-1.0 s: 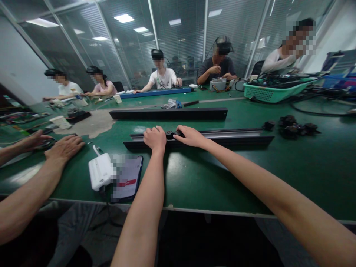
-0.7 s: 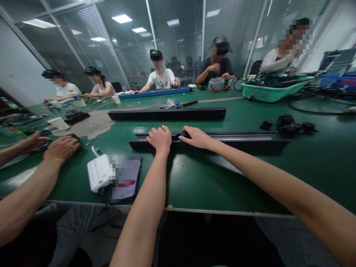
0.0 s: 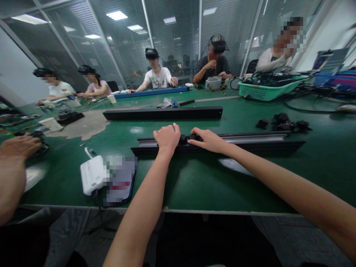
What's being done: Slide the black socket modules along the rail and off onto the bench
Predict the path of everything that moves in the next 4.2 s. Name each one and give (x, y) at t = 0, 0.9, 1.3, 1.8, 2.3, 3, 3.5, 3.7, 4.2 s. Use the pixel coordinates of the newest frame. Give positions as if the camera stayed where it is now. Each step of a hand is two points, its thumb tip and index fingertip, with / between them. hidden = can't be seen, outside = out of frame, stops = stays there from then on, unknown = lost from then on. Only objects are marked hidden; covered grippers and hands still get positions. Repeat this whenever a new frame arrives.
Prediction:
long black channel rail: (216, 145) (211, 145) (201, 144) stops
black socket module: (194, 137) (191, 135) (180, 136) (182, 136) (184, 135) (185, 136) (188, 135) (190, 135) (193, 135)
left hand: (174, 124)/(172, 132) (180, 128)/(177, 134) (171, 128)/(169, 133) (170, 129)/(168, 134) (174, 129)/(172, 133) stops
right hand: (189, 142)/(191, 138) (186, 139)/(188, 137) (175, 139)/(178, 137) (177, 140)/(180, 136) (180, 139)/(182, 136) (181, 139)/(183, 136) (183, 139)/(186, 136) (184, 140)/(187, 137) (187, 139)/(189, 136)

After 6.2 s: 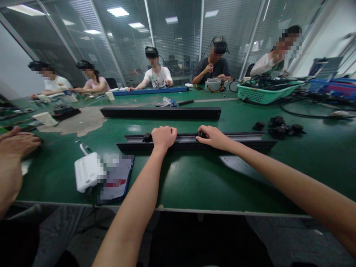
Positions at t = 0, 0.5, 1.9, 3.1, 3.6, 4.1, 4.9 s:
black socket module: (202, 134) (203, 134) (218, 134) (218, 134) (220, 134) (224, 134) (229, 133)
right hand: (197, 139)/(199, 136) (197, 139)/(199, 136) (211, 137)/(211, 135) (212, 137)/(211, 134) (214, 137)/(214, 135) (217, 137)/(216, 135) (224, 137)/(224, 134)

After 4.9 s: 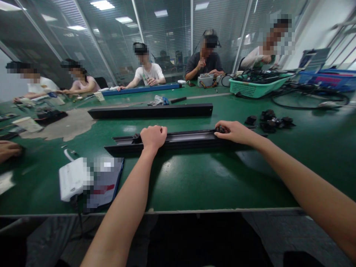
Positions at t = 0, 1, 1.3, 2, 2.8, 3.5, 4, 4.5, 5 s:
black socket module: (221, 130) (222, 130) (222, 131) (221, 131) (221, 130) (225, 130) (228, 131) stops
left hand: (162, 127)/(160, 133) (162, 127)/(160, 133) (162, 127)/(160, 134) (162, 127)/(161, 135) (164, 127)/(162, 136) (172, 132)/(167, 137) stops
right hand: (215, 134)/(216, 132) (217, 134)/(217, 132) (216, 134)/(216, 132) (215, 133)/(216, 132) (215, 132)/(216, 130) (218, 131)/(220, 130) (223, 131)/(226, 130) stops

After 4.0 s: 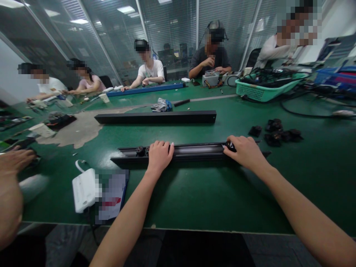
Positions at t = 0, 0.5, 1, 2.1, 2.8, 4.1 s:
black socket module: (230, 146) (233, 146) (233, 144) (239, 143) (244, 142) (262, 141)
right hand: (225, 147)/(228, 144) (227, 146)/(229, 144) (226, 145)/(229, 143) (233, 144)/(237, 143) (238, 144)/(243, 143) (255, 143)/(260, 140)

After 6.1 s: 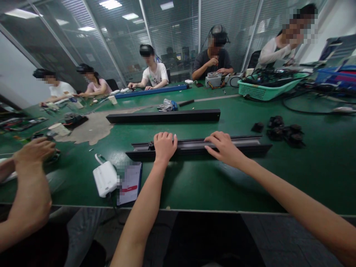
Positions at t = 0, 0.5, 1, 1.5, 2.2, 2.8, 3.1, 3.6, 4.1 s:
left hand: (175, 136)/(173, 139) (161, 139)/(160, 141) (161, 139)/(159, 142) (161, 139)/(160, 142) stops
right hand: (207, 146)/(205, 142) (184, 149)/(181, 142) (167, 147)/(165, 143) (167, 147)/(165, 142) (168, 147)/(166, 144) (172, 146)/(169, 144) stops

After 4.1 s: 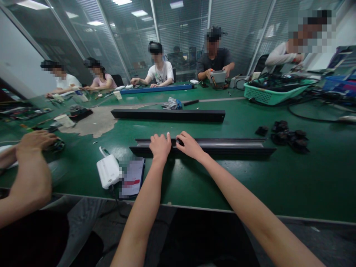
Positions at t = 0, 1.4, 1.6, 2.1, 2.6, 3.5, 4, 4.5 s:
black socket module: (180, 141) (183, 141) (185, 141) (187, 141) (188, 141) (193, 141) (194, 141) (198, 140)
right hand: (177, 144)/(176, 143) (180, 144)/(179, 142) (181, 144)/(181, 142) (183, 144)/(183, 142) (184, 144)/(183, 142) (189, 144)/(188, 142) (191, 144)/(189, 142) (194, 144)/(193, 142)

